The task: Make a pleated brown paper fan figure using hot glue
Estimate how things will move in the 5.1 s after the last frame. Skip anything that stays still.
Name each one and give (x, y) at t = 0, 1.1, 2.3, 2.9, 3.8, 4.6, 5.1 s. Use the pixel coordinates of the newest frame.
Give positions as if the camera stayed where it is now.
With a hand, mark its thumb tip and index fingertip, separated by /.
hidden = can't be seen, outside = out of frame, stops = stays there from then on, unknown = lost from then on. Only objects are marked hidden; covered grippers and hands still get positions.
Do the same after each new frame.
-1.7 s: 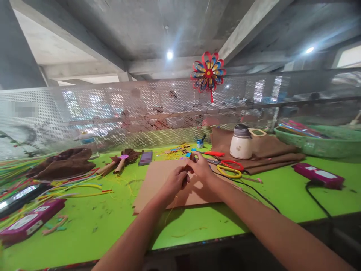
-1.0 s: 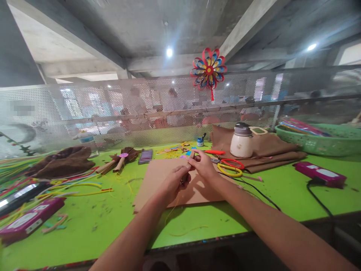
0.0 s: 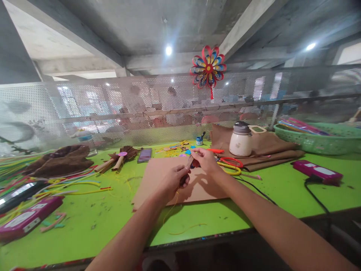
pleated brown paper strip: (188, 164) (187, 162) (189, 162) (187, 165) (192, 167) (192, 177) (191, 182)
left hand: (190, 168)/(191, 174) (187, 168)/(186, 174) (186, 166)/(185, 174) (186, 167)/(187, 175) (192, 174)/(196, 171) (187, 165)/(191, 168) (173, 155)/(173, 152)
right hand: (191, 152)/(191, 153) (195, 148)/(191, 153) (184, 160)/(189, 143) (184, 160)/(190, 142) (197, 155)/(198, 145) (190, 163)/(186, 151) (187, 170)/(180, 154)

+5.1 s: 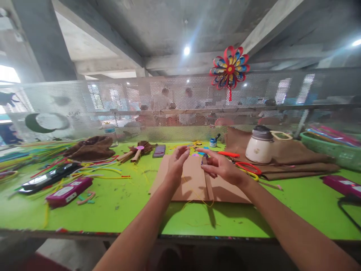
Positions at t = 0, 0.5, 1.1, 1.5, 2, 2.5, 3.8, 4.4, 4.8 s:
pleated brown paper strip: (207, 179) (209, 180) (208, 183) (206, 182) (183, 153) (182, 154) (188, 161) stops
blue hot glue gun: (205, 160) (205, 160) (205, 160) (205, 160) (205, 160) (205, 160) (207, 162) (213, 164) (215, 164)
left hand: (190, 152)/(190, 149) (206, 167)/(207, 168) (208, 171)/(209, 172) (205, 168)/(208, 169) (182, 151)/(181, 152) (180, 150)/(180, 150) (187, 158)/(189, 159) stops
right hand: (205, 167)/(197, 151) (205, 164)/(199, 151) (204, 166)/(198, 154) (204, 159)/(200, 150) (194, 175)/(191, 180) (192, 179)/(194, 190) (212, 164)/(209, 161) (220, 170)/(216, 164) (219, 170)/(216, 164)

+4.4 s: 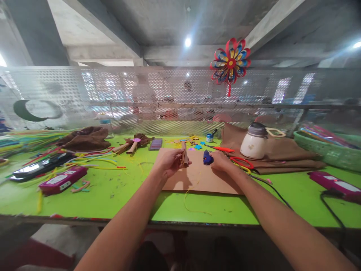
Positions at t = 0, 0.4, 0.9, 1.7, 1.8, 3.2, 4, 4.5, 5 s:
blue hot glue gun: (208, 158) (209, 158) (212, 145) (208, 149) stops
right hand: (215, 164)/(210, 159) (213, 164)/(211, 159) (214, 148)/(210, 155) (208, 152)/(209, 160) stops

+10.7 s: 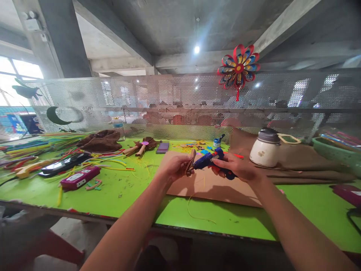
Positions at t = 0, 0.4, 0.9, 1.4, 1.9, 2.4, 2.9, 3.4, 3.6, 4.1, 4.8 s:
blue hot glue gun: (211, 160) (211, 160) (210, 159) (222, 147) (210, 165) (223, 172) stops
right hand: (214, 162)/(217, 171) (214, 162)/(217, 172) (215, 162)/(218, 172) (221, 149)/(218, 156) (213, 171)/(209, 162) (191, 166)/(194, 155) (197, 164)/(197, 155) (198, 165)/(197, 155) (198, 166)/(196, 155) (196, 166)/(196, 155) (195, 164)/(197, 155)

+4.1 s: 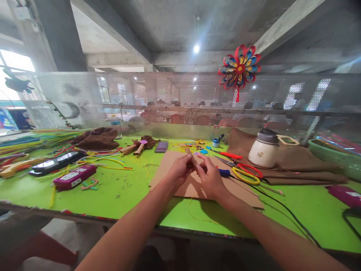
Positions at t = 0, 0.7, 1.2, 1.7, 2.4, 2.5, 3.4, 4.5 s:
pleated brown paper strip: (193, 160) (192, 156) (196, 161) (198, 164) (193, 162) (194, 163) (190, 158) (200, 163)
left hand: (193, 156)/(193, 159) (194, 154)/(193, 158) (199, 159)/(199, 163) (201, 159)/(200, 163) (196, 157)/(194, 161) (196, 157)/(195, 161) (190, 153)/(190, 156) (200, 157)/(202, 161)

